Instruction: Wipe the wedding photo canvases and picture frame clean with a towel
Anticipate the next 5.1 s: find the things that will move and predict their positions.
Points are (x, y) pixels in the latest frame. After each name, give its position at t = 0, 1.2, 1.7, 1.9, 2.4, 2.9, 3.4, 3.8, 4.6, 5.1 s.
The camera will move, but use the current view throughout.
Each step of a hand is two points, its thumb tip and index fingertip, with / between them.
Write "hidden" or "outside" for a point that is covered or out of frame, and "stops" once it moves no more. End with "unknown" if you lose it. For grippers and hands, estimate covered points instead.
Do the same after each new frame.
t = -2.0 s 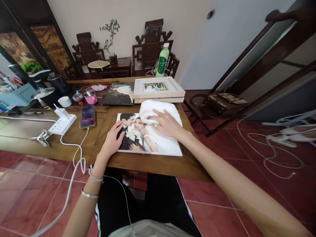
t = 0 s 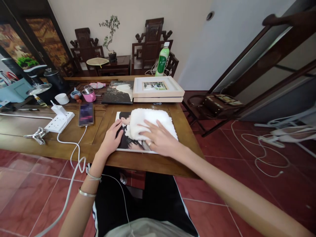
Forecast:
white fluffy towel: (152, 125) (146, 116) (147, 134) (147, 145) (150, 114) (146, 140) (132, 112) (152, 114) (165, 133) (168, 115)
right hand: (149, 141)/(138, 137) (142, 128)/(133, 124) (142, 155)/(131, 147) (145, 170)/(132, 164) (142, 126)/(134, 120) (152, 161)/(137, 161) (126, 120)/(118, 117) (147, 119)/(139, 117) (165, 150)/(150, 149) (165, 124)/(156, 121)

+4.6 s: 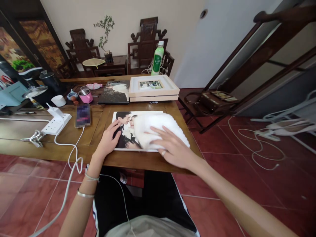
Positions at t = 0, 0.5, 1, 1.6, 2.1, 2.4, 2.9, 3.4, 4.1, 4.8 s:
white fluffy towel: (161, 132) (164, 114) (168, 140) (163, 118) (163, 136) (160, 111) (162, 149) (158, 114) (150, 114) (148, 130)
right hand: (161, 148)/(147, 148) (161, 123)/(152, 120) (170, 165)/(157, 165) (158, 128)/(149, 125) (162, 153)/(148, 151) (156, 119)/(148, 115) (163, 171)/(149, 169) (152, 124)/(142, 121) (144, 125)/(135, 121) (147, 147)/(133, 144)

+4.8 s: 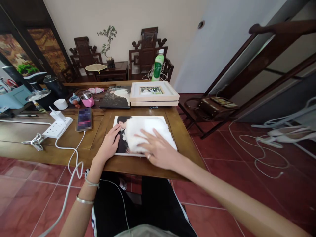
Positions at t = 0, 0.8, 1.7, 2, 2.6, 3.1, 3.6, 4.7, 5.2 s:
white fluffy towel: (150, 135) (153, 141) (158, 118) (169, 149) (165, 116) (168, 154) (158, 119) (148, 142) (147, 120)
right hand: (148, 152)/(134, 148) (158, 161)/(143, 162) (153, 123)/(145, 123) (169, 172)/(155, 171) (162, 125)/(153, 122) (171, 179)/(157, 178) (152, 131)/(142, 128) (144, 165)/(130, 158) (140, 132)/(132, 126)

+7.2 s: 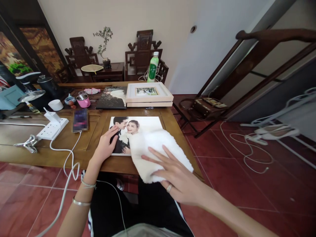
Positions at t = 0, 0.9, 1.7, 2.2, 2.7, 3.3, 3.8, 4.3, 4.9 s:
white fluffy towel: (159, 155) (164, 153) (152, 140) (143, 119) (145, 146) (136, 117) (147, 146) (135, 127) (164, 133)
left hand: (118, 136)/(122, 129) (118, 135)/(121, 129) (118, 135)/(121, 129) (118, 136)/(121, 129) (118, 136)/(122, 129) (117, 135)/(121, 127) (117, 135)/(121, 129) (109, 132)/(113, 121) (118, 135)/(119, 126)
right hand: (166, 178)/(151, 179) (167, 178)/(154, 177) (148, 161)/(135, 156) (138, 128)/(130, 125) (142, 169)/(129, 164) (129, 128)/(123, 123) (145, 167)/(132, 164) (128, 142)/(122, 136) (159, 147)/(149, 144)

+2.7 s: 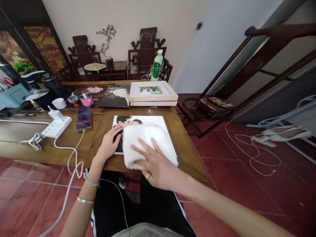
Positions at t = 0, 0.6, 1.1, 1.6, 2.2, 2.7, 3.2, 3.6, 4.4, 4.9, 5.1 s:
white fluffy towel: (149, 145) (139, 116) (151, 145) (138, 126) (169, 133) (124, 116) (169, 119) (169, 149) (169, 149) (146, 132) (136, 132)
white wedding photo canvas with gold stand: (140, 125) (140, 125) (140, 125) (140, 125) (140, 125) (140, 125) (140, 125) (140, 125) (140, 125) (140, 125) (140, 133)
left hand: (121, 134)/(125, 128) (120, 134)/(124, 126) (120, 134)/(124, 128) (113, 131)/(117, 120) (121, 134)/(122, 125) (120, 134)/(123, 128) (120, 134)/(124, 127) (120, 134)/(123, 128) (121, 134)/(123, 128) (113, 127)/(114, 117) (107, 124)/(109, 111)
right hand: (145, 168)/(132, 164) (133, 127)/(126, 122) (148, 166)/(135, 164) (131, 141)/(125, 135) (163, 147)/(152, 143) (118, 122)/(112, 122) (164, 129)/(154, 126) (171, 171)/(156, 168) (168, 170)/(153, 168) (133, 151)/(128, 141) (126, 152)/(115, 142)

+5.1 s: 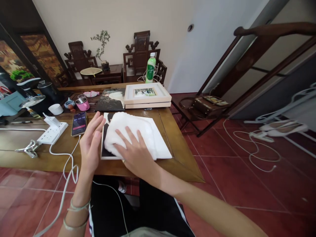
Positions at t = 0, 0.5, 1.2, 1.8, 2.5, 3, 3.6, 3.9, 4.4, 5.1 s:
white fluffy towel: (130, 136) (197, 143) (184, 124) (158, 127) (157, 129) (155, 124) (160, 135) (157, 123) (161, 142) (149, 155)
white wedding photo canvas with gold stand: (134, 137) (167, 115) (140, 137) (136, 138) stops
left hand: (98, 130)/(102, 117) (123, 138)/(122, 132) (112, 130)/(116, 134) (120, 134)/(115, 132) (116, 136)/(115, 131) (117, 136)/(119, 132) stops
right hand: (121, 156)/(110, 146) (178, 121)/(192, 107) (190, 142)/(179, 141) (161, 140)/(145, 136) (160, 143)/(143, 138) (156, 136)/(142, 131) (168, 152)/(150, 149) (158, 135)/(144, 131) (172, 161)/(151, 157) (157, 183)/(133, 178)

